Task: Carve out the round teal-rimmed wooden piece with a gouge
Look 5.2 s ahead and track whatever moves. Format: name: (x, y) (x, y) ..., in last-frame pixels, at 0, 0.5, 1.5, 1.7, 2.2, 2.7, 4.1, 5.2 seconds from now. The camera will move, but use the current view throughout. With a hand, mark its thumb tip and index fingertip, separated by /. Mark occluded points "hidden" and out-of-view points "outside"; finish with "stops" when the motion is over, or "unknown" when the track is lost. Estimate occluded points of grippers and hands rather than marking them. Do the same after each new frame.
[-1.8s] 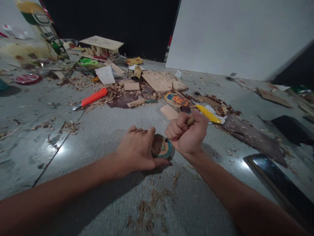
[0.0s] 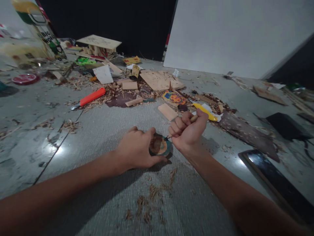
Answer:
wooden-handled gouge: (179, 130) (175, 132) (173, 134) (171, 135) (177, 131) (174, 133) (180, 134) (180, 135)
left hand: (169, 161)/(153, 139) (169, 161)/(153, 139) (172, 162)/(150, 139) (172, 162)/(150, 139) (171, 161)/(151, 140) (170, 161)/(151, 139) (166, 166)/(155, 141) (172, 168)/(147, 146)
right hand: (194, 109)/(191, 127) (188, 114)/(189, 127) (191, 105)/(186, 134) (189, 106)/(185, 137) (191, 111)/(190, 126) (187, 118)/(189, 128) (195, 113)/(196, 128) (195, 109)/(198, 125)

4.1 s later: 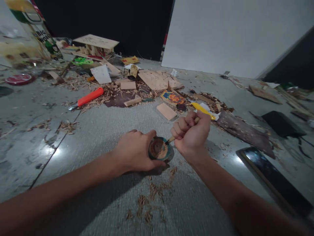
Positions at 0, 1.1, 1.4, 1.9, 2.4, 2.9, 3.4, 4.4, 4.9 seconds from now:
wooden-handled gouge: (179, 132) (179, 133) (175, 133) (176, 132) (175, 134) (175, 130) (177, 130) (172, 134) (172, 134)
left hand: (166, 164)/(154, 140) (172, 166)/(146, 145) (160, 162)/(148, 154) (165, 165)/(156, 138) (166, 167)/(155, 140) (165, 165)/(156, 139) (165, 165)/(155, 140) (167, 165)/(156, 141) (166, 165)/(157, 141)
right hand: (193, 111)/(195, 126) (193, 108)/(197, 124) (190, 103)/(192, 124) (188, 103)/(190, 126) (186, 108)/(189, 127) (186, 106)/(190, 120) (186, 110)/(193, 120) (184, 106)/(186, 129) (184, 105)/(187, 124)

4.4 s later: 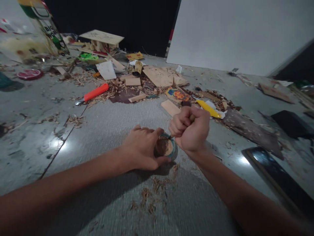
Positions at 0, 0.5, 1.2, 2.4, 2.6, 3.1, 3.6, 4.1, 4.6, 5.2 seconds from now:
wooden-handled gouge: (177, 130) (176, 131) (190, 125) (180, 130) (179, 132) (186, 130) (183, 132) (179, 136) (177, 137) (182, 133)
left hand: (171, 162)/(160, 138) (170, 161)/(161, 137) (175, 164)/(157, 139) (176, 163)/(157, 139) (175, 162)/(156, 138) (180, 162)/(155, 138) (170, 165)/(160, 138) stops
right hand: (190, 102)/(192, 126) (190, 102)/(193, 121) (201, 103)/(207, 117) (193, 109)/(197, 122) (190, 113)/(195, 124) (200, 107)/(205, 120) (201, 104)/(202, 127) (194, 116)/(197, 140) (192, 113)/(192, 140) (203, 106)/(200, 127)

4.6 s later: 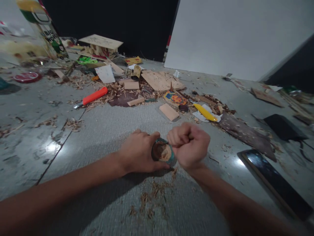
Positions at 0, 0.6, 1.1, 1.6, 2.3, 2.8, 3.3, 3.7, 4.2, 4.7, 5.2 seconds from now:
wooden-handled gouge: (175, 140) (180, 136) (178, 135) (178, 136) (182, 138) (182, 138) (181, 135) (182, 137) (183, 135) (185, 137) (182, 140)
right hand: (189, 118)/(190, 143) (199, 110)/(197, 130) (188, 119)/(194, 129) (192, 116)/(195, 128) (193, 113)/(197, 134) (197, 113)/(197, 136) (196, 111)/(196, 125) (195, 118)/(197, 129) (194, 115)/(199, 127) (200, 110)/(200, 135) (195, 117)/(196, 142)

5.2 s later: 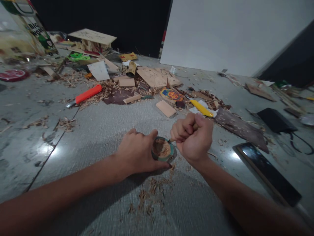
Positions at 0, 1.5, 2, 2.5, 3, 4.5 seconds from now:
wooden-handled gouge: (179, 136) (182, 130) (180, 132) (175, 133) (179, 135) (181, 133)
right hand: (191, 112)/(193, 137) (194, 111)/(198, 124) (196, 106)/(198, 125) (185, 117)/(191, 126) (190, 107)/(193, 133) (195, 115)/(197, 128)

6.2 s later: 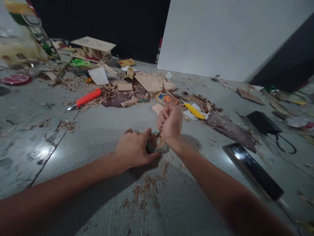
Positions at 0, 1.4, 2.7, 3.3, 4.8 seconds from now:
round teal-rimmed wooden piece: (156, 142) (154, 114) (145, 119) (149, 116) (157, 99)
wooden-handled gouge: (161, 130) (171, 108) (159, 120) hidden (181, 105)
left hand: (161, 153)/(148, 138) (154, 124)/(153, 113) (136, 116)/(145, 113) (143, 113)/(145, 98) (154, 101)/(152, 93)
right hand: (169, 100)/(170, 116) (167, 115)/(156, 113) (152, 122)/(149, 116) (146, 122)/(146, 115) (161, 105)/(162, 95)

